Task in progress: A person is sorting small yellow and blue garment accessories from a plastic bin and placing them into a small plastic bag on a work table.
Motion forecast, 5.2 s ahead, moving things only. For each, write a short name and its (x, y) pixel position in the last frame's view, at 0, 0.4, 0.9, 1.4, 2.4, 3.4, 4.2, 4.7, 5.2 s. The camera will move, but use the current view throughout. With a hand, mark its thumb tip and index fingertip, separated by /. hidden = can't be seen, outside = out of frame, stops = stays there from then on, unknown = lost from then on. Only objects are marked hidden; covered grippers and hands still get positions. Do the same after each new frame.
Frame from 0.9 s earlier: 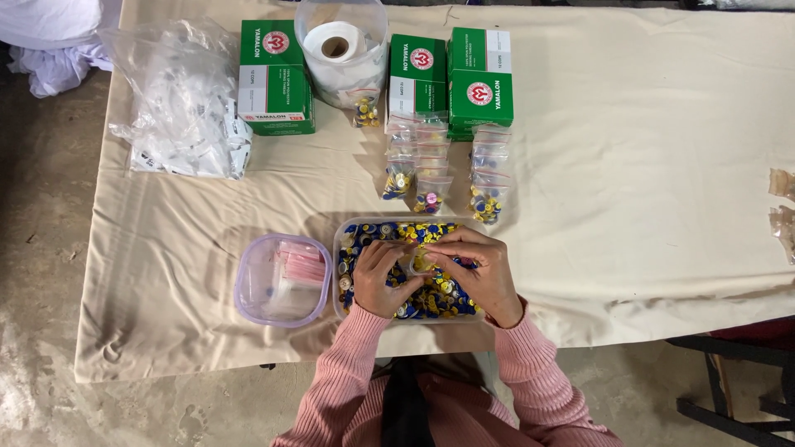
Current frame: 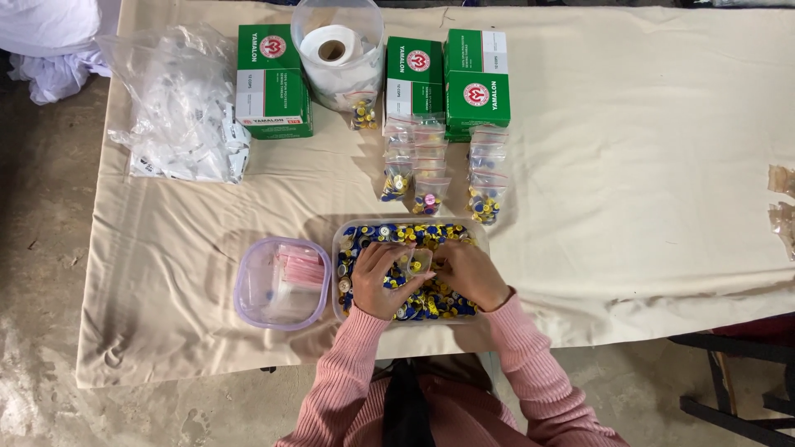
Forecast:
small yellow button: hidden hidden (452, 244) (435, 251) (417, 252) hidden hidden hidden hidden
small blue button: hidden hidden hidden hidden hidden hidden (452, 246) (438, 248) (429, 258)
right hand: (438, 266)/(439, 267) (430, 269)/(434, 272) (444, 252)/(446, 236) (432, 254)/(429, 242) (421, 255)/(420, 247) (439, 277)/(438, 277) (447, 251)/(452, 243) (435, 252)/(436, 241) (427, 262)/(426, 251)

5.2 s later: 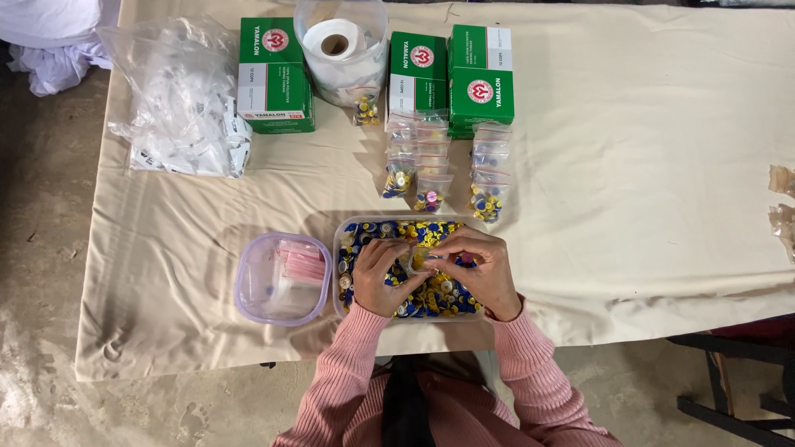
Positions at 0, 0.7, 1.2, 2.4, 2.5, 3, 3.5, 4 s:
small blue and gold button: hidden hidden hidden (452, 240) (449, 242) (434, 245) stops
right hand: (429, 259)/(429, 249) (431, 259)/(427, 250) (440, 242)/(436, 235) (453, 248)/(454, 240) (448, 248)/(451, 239) (435, 248)/(433, 241) stops

